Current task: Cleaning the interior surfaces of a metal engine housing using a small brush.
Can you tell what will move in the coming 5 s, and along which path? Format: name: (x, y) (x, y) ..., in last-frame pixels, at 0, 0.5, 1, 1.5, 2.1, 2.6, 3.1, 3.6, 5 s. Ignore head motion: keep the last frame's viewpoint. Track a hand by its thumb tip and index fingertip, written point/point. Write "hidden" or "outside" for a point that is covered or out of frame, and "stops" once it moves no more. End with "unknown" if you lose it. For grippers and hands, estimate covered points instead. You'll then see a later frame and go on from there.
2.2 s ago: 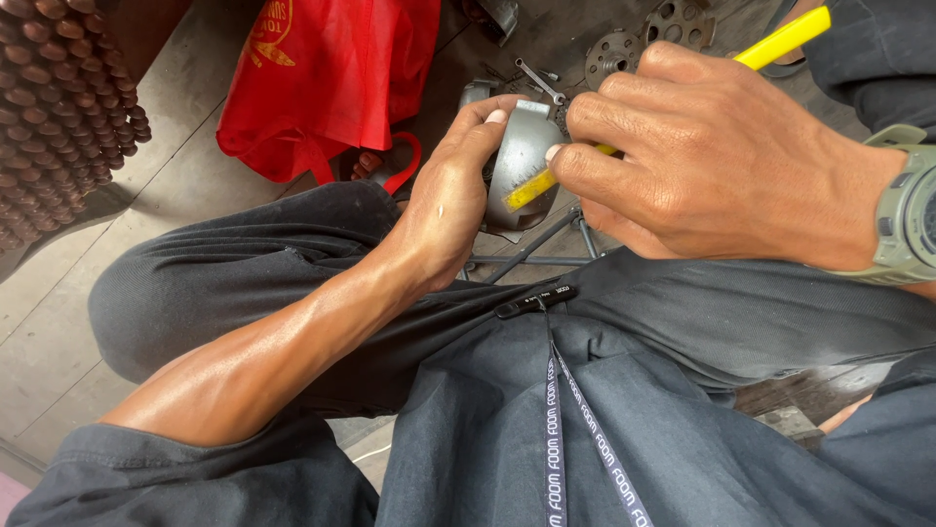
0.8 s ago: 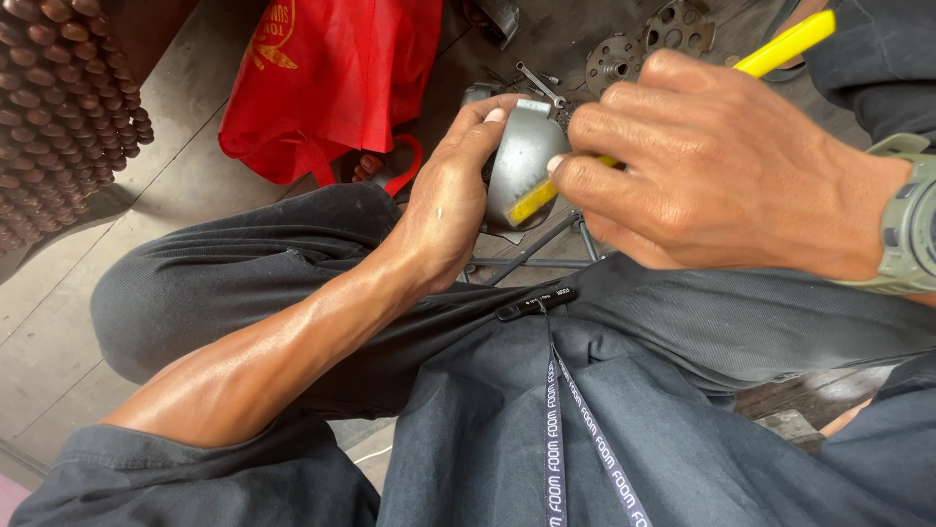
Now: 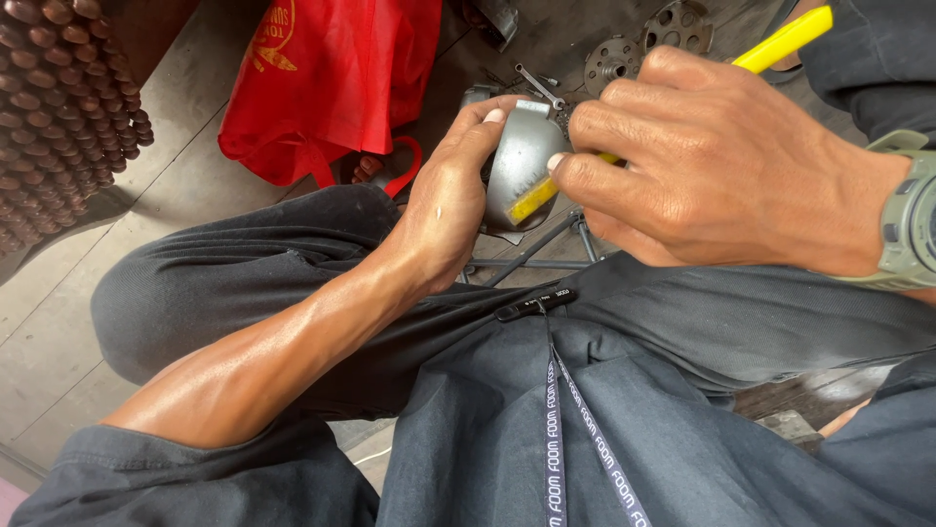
right hand: (576, 167)/(610, 176) (572, 188)/(599, 186) (574, 189)/(598, 184) (575, 179)/(603, 180) (579, 164)/(614, 177) (576, 175)/(609, 179) stops

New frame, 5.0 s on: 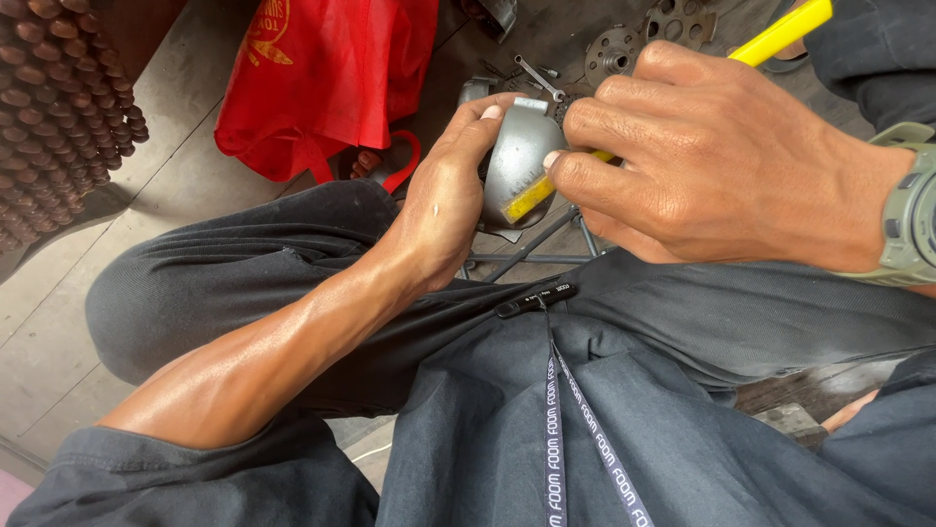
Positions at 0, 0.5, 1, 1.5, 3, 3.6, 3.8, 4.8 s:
small yellow brush: (604, 155) (605, 155) (605, 154) (601, 161) (609, 150) (604, 150) (615, 138) (600, 160)
right hand: (576, 172)/(609, 172) (574, 171)/(608, 174) (576, 173)/(608, 173) (574, 183)/(604, 178) (582, 162)/(609, 167) (574, 165)/(608, 171) (575, 154)/(626, 160) (573, 178)/(605, 176)

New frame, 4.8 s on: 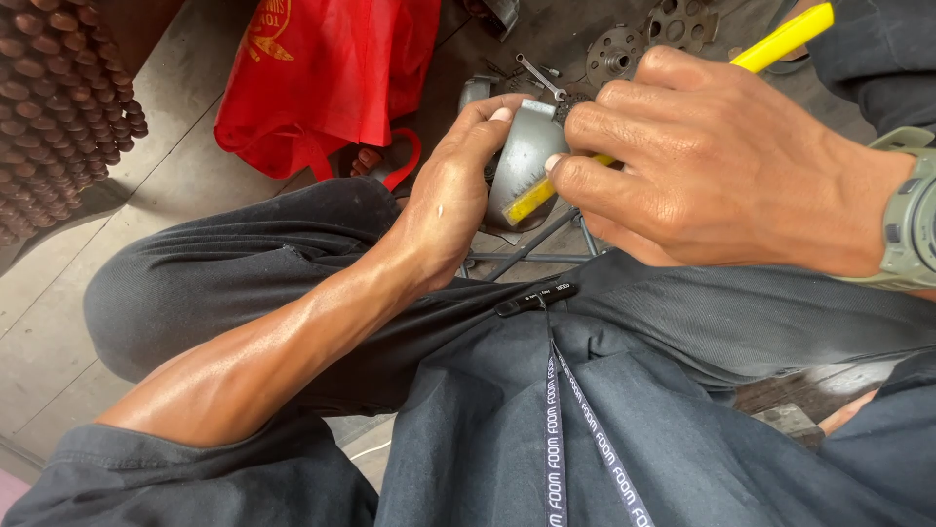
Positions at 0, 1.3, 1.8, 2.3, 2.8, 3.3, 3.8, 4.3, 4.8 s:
small yellow brush: (604, 160) (602, 159) (603, 156) (605, 153) (609, 149) (612, 144) (613, 142) stops
right hand: (577, 178)/(609, 176) (574, 176)/(614, 179) (577, 177)/(617, 177) (578, 167)/(619, 176) (578, 166)/(621, 172) (586, 157)/(622, 164) (583, 156)/(626, 165) (579, 157)/(630, 167) (574, 157)/(622, 159)

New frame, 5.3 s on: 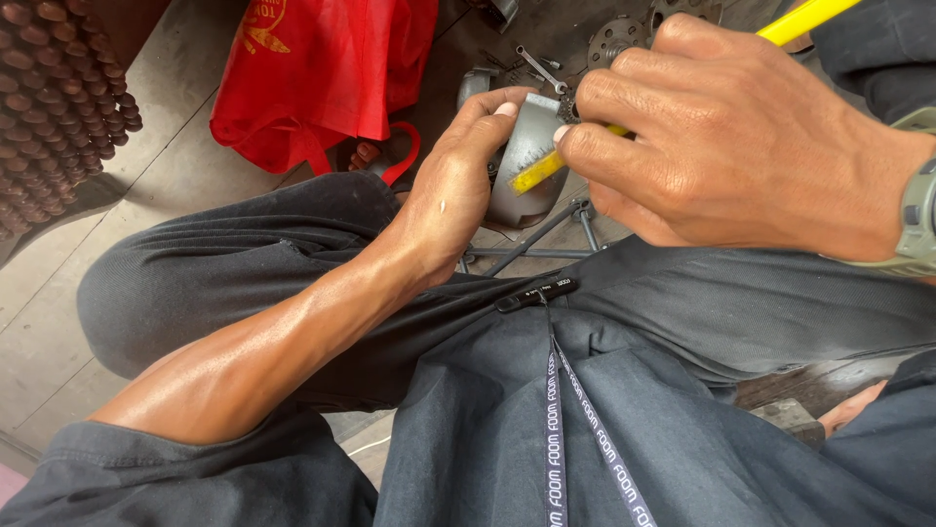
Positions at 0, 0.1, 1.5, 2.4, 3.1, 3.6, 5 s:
small yellow brush: (617, 130) (611, 141) (610, 140) (615, 133) (601, 154) (598, 157) (607, 147)
right hand: (577, 149)/(627, 152) (582, 155)/(626, 161) (581, 163)/(621, 160) (578, 148)/(629, 155) (572, 175)/(612, 174) (571, 176)/(606, 172) (573, 164)/(622, 168)

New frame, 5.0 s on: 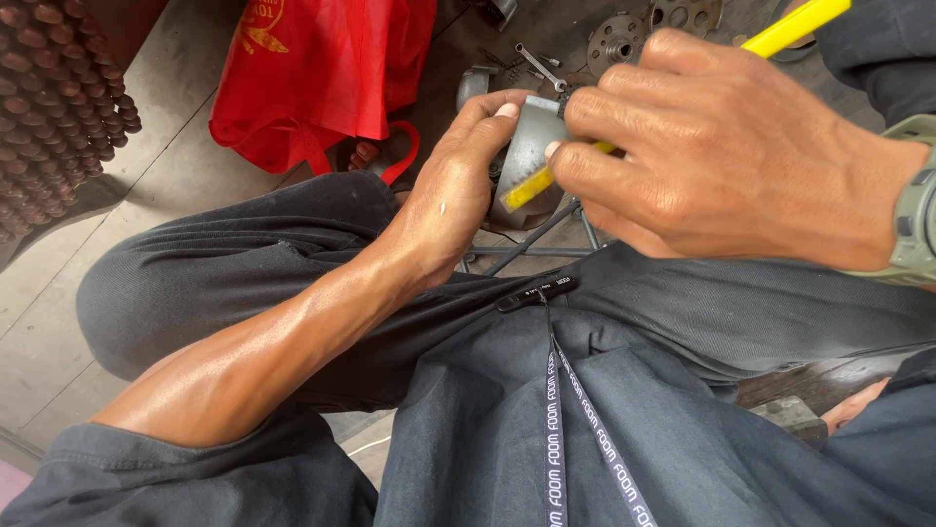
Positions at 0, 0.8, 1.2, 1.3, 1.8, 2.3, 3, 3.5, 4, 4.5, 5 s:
small yellow brush: (604, 146) (599, 152) (597, 155) (602, 148) (604, 148) (604, 147) (594, 159) (597, 154) (603, 149) (596, 168) (593, 170)
right hand: (571, 164)/(619, 168) (573, 169)/(614, 172) (571, 173)/(606, 172) (572, 166)/(617, 168) (573, 165)/(614, 168) (572, 165)/(619, 168) (564, 180)/(600, 175) (567, 171)/(608, 171) (573, 167)/(614, 169) (563, 190)/(599, 182) (563, 188)/(598, 183)

